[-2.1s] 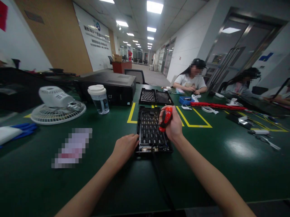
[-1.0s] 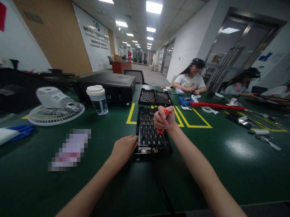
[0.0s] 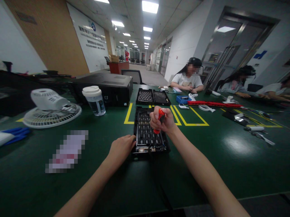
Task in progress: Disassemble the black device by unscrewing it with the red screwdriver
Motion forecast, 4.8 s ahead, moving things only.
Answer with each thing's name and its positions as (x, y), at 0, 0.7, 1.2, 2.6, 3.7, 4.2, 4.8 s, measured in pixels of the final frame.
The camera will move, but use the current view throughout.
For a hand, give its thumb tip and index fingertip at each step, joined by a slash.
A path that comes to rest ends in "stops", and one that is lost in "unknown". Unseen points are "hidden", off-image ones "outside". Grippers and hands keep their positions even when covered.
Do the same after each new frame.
right hand: (162, 108)/(159, 117) (162, 107)/(157, 114) (163, 108)/(158, 114) (163, 108)/(158, 114) (163, 108)/(159, 113) (162, 108)/(158, 112) (169, 107)/(161, 111)

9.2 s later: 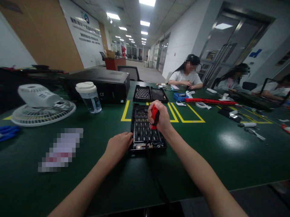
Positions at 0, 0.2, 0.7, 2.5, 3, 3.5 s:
right hand: (155, 103)/(152, 109) (156, 104)/(152, 109) (157, 104)/(153, 110) (157, 104)/(153, 105) (163, 105)/(155, 106) (168, 105)/(158, 106)

